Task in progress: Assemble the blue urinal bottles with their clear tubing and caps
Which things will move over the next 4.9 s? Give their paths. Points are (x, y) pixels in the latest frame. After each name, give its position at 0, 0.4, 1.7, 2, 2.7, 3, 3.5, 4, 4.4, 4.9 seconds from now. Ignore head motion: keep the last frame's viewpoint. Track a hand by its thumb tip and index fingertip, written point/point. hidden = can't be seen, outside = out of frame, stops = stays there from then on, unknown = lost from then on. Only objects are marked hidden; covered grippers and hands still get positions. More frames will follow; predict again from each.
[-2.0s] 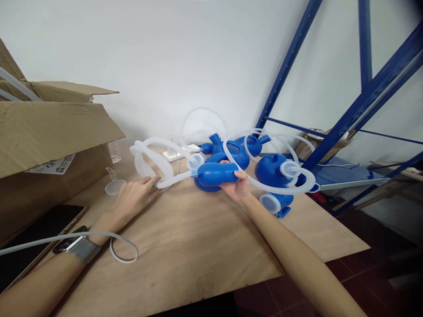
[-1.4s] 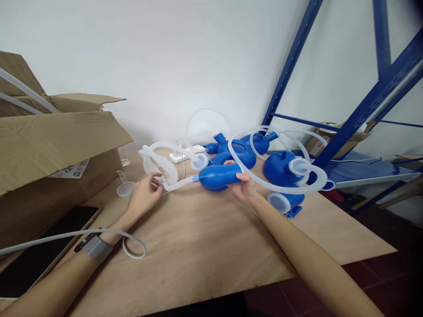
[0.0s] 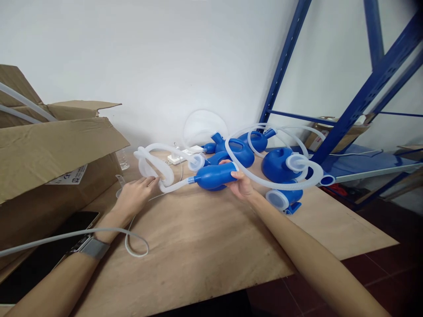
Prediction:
blue urinal receiver cup: (215, 176) (214, 177) (206, 185) (203, 188) (203, 190) (203, 191) (202, 191) (204, 197) stops
left hand: (146, 186)/(158, 181) (148, 185)/(151, 186) (173, 193)/(172, 191) (163, 194)/(170, 194) (167, 196)/(169, 195) (166, 197)/(169, 198) (164, 196)/(173, 197) unknown
right hand: (230, 173)/(222, 163) (229, 174)/(221, 164) (212, 193)/(210, 173) (208, 198)/(205, 177) (207, 198)/(203, 178) (206, 200)/(203, 179) (206, 202)/(202, 180) (209, 211)/(201, 190) (207, 205)/(203, 183) (209, 205)/(203, 182)

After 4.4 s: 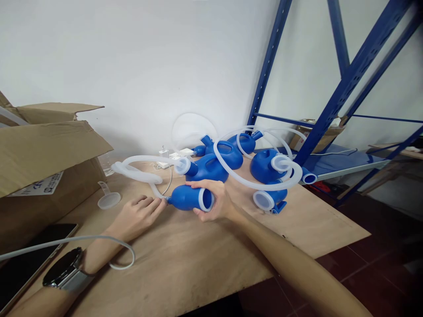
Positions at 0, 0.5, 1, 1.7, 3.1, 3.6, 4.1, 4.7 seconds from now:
blue urinal receiver cup: (190, 198) (191, 199) (193, 190) (208, 173) hidden (186, 150) (195, 155) (198, 144)
clear corrugated tube with cap: (139, 173) (138, 171) (141, 169) (132, 165) (142, 168) (137, 165) (134, 169) (136, 162)
left hand: (153, 203)/(164, 204) (155, 202)/(163, 203) (165, 202)/(165, 193) (138, 187)/(116, 164) (153, 189)/(153, 176) (151, 187)/(151, 179) (148, 188)/(145, 179) (123, 191)/(118, 191)
right hand: (194, 209)/(189, 187) (195, 209)/(189, 186) (197, 198)/(195, 178) (225, 159)/(211, 160) unknown

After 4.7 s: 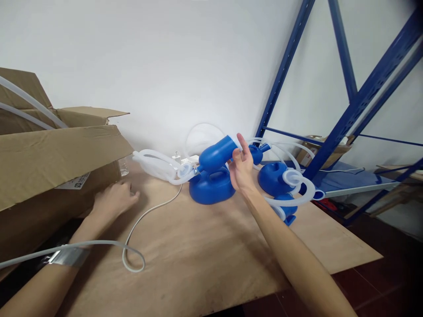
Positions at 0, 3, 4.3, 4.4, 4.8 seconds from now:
blue urinal receiver cup: (217, 154) (200, 210) (195, 196) (194, 192) (198, 193)
clear corrugated tube with cap: (160, 166) (176, 163) stops
right hand: (235, 149)/(237, 136) (194, 231)/(196, 194) (205, 205)/(200, 182) (208, 200)/(199, 182) (211, 193)/(203, 184)

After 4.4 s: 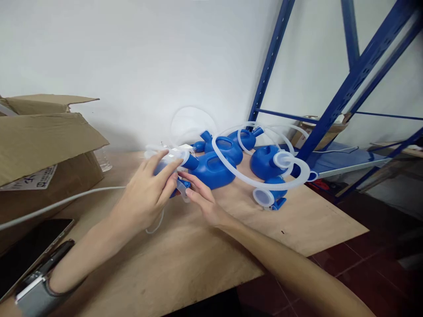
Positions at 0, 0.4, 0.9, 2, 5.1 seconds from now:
blue urinal receiver cup: (171, 183) (176, 184) (176, 185) (178, 187) (185, 208)
clear corrugated tube with cap: (156, 151) (156, 151) (156, 151) (156, 151) (152, 174)
clear lid with strap: (165, 167) hidden hidden hidden (186, 223)
left hand: (176, 172)/(179, 160) (189, 182)/(188, 178) (188, 177)/(183, 177) (188, 180)/(185, 183) (149, 160)/(145, 157)
right hand: (186, 190)/(178, 171) (190, 182)/(183, 173) (191, 181)/(187, 178) (191, 185)/(190, 185) (196, 187)/(190, 189)

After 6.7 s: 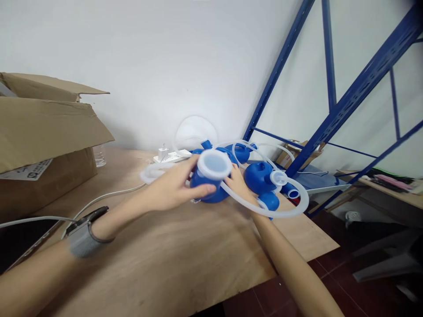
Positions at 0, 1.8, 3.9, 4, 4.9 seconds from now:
blue urinal receiver cup: (209, 174) (198, 163) hidden (208, 159) (198, 150)
clear corrugated tube with cap: (157, 171) (155, 167) hidden (179, 160) (177, 151)
clear lid with strap: (214, 164) (203, 149) hidden (226, 160) (212, 154)
blue urinal bottle: hidden (198, 194) hidden (206, 196) (188, 185)
left hand: (214, 188)/(213, 166) (207, 148)/(199, 142) (175, 189)/(171, 180) (175, 190)/(170, 180) (193, 197)/(189, 154)

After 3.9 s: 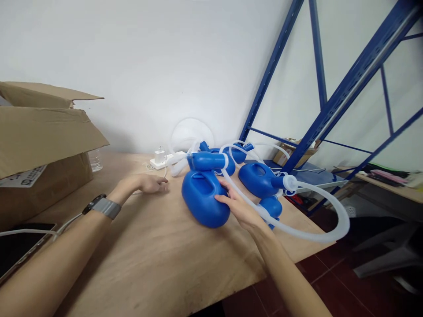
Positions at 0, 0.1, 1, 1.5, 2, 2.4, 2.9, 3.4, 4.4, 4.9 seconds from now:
blue urinal receiver cup: hidden (203, 160) (192, 152) (191, 151) (187, 144) stops
clear corrugated tube with cap: hidden (174, 162) (171, 153) hidden hidden hidden hidden hidden hidden hidden
clear lid with strap: hidden (220, 160) (206, 155) (203, 155) (195, 150) stops
blue urinal bottle: hidden (201, 197) (183, 187) (179, 183) (173, 171) (175, 171) (176, 161) stops
blue urinal bottle: (258, 180) (258, 180) (258, 180) (259, 179) (248, 184) (233, 190) (198, 194) (207, 198) stops
clear corrugated tube with cap: (304, 235) (304, 235) (304, 235) (259, 235) (219, 225) (149, 205) (109, 239) (106, 182) (100, 182) (121, 194)
blue urinal receiver cup: (270, 209) (270, 209) (270, 209) (270, 209) (271, 221) (273, 237) (244, 225) (236, 212) stops
left hand: (171, 191)/(168, 182) (171, 192)/(167, 182) (188, 198)/(184, 156) (175, 193)/(182, 158) (166, 176)/(173, 156) (188, 165)/(189, 159) (194, 192)/(195, 173) (176, 195)/(180, 181) (172, 182)/(183, 175) (165, 179)/(172, 161)

